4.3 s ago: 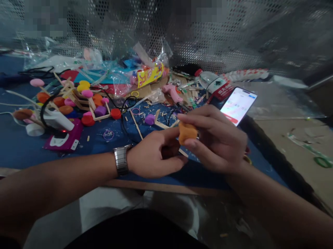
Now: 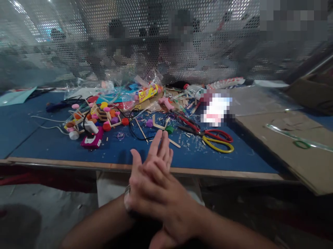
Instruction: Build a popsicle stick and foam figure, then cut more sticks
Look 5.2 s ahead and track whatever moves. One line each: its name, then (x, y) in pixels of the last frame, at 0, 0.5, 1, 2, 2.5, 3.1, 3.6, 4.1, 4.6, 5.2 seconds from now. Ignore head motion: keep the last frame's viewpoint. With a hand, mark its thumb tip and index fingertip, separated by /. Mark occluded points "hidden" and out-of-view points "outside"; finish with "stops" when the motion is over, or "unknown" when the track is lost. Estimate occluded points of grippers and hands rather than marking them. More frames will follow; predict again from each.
orange foam clay lump: hidden hidden (173, 190) (171, 148) (164, 115) (167, 107) (156, 115) (161, 123) (161, 127) (155, 126)
right hand: outside/(123, 191) (145, 221)/(158, 140) (200, 163)/(182, 103) (171, 153)/(167, 145) (162, 121)/(158, 108) (193, 90)/(191, 89) (165, 118)/(177, 107) (162, 127)/(167, 115) (159, 129)/(167, 116) (160, 137)/(164, 119)

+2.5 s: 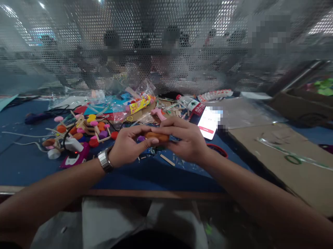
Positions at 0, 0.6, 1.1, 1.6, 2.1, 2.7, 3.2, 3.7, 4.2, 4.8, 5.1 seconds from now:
orange foam clay lump: (157, 138) (161, 126) (148, 135) (154, 144) (154, 149) (147, 148) (139, 147) (141, 146) stops
small orange foam clay piece: hidden hidden hidden hidden hidden hidden hidden (163, 143) (170, 140) (172, 139) (175, 139)
left hand: (162, 142)/(159, 133) (148, 134)/(147, 135) (153, 148)/(152, 131) (159, 155)/(155, 149) (163, 165)/(155, 154) (152, 149)/(151, 155) (151, 146)/(147, 154) (147, 149)/(147, 152) (153, 153)/(145, 146) (147, 158)/(143, 145) (148, 159)/(145, 145)
right hand: (155, 144)/(150, 131) (187, 109)/(185, 108) (159, 139)/(171, 127) (155, 150)/(161, 138) (153, 153)/(160, 137) (154, 162)/(158, 140) (165, 135)/(164, 129) (150, 159)/(153, 140) (161, 143)/(159, 134) (158, 141)/(162, 142) (159, 143)/(164, 137)

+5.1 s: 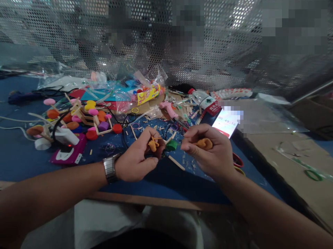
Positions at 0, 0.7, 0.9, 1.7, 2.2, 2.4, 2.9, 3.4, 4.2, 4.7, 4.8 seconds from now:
orange foam clay lump: (153, 145) (154, 146) (155, 146) (158, 154) (158, 158) (158, 158) (160, 155) (185, 168) (242, 212) (320, 231) outside
small orange foam clay piece: (203, 144) (201, 144) (200, 144) (190, 117) (154, 112) (153, 117) stops
left hand: (159, 163)/(157, 146) (159, 164)/(157, 148) (159, 165)/(157, 148) (169, 163)/(161, 155) (169, 167)/(160, 158) (170, 168)/(161, 158) (171, 165)/(162, 157) (200, 181)/(186, 167) unknown
right hand: (179, 146)/(183, 138) (185, 147)/(196, 142) (199, 134)/(192, 135) (184, 117)/(185, 111) (151, 116)/(150, 114) (152, 117)/(150, 120) (167, 105)/(160, 108) (177, 170)/(168, 152) (229, 208)/(259, 200) (247, 213)/(268, 217) unknown

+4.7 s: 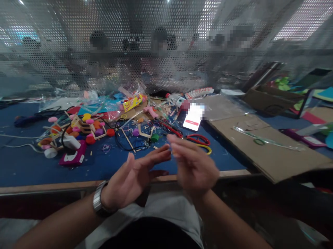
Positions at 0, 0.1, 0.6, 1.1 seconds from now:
left hand: (131, 149)/(169, 153) (132, 149)/(167, 151) (122, 144)/(153, 138) (124, 155)/(161, 140)
right hand: (176, 153)/(170, 144) (188, 149)/(189, 139) (142, 187)/(136, 160) (133, 197)/(129, 160)

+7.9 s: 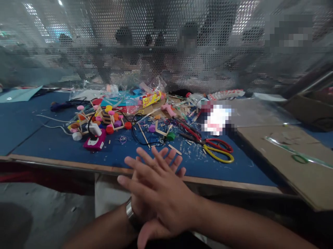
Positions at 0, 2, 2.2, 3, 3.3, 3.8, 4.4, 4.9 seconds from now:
orange foam clay lump: hidden hidden hidden hidden (179, 159) (192, 106) (176, 114) (170, 123)
right hand: outside/(113, 183) (157, 224)/(141, 179) (162, 207)/(150, 172) (219, 176)/(199, 137) (180, 167)/(177, 152) (187, 112)/(186, 103) (174, 117)/(174, 111) (169, 127)/(167, 119)

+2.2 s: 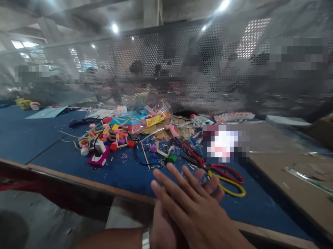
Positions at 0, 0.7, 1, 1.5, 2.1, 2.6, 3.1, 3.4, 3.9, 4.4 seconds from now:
orange foam clay lump: hidden hidden (175, 187) (186, 134) (177, 137) (171, 146) (165, 151) (165, 150) (163, 151) (162, 151)
right hand: (153, 242)/(142, 197) (203, 213)/(187, 167) (175, 195)/(172, 179) (182, 139)/(180, 131) (175, 140)/(175, 134) (169, 150)/(167, 142) (165, 156)/(163, 149) (164, 154)/(164, 148) (165, 154)/(161, 149) (165, 153)/(161, 149)

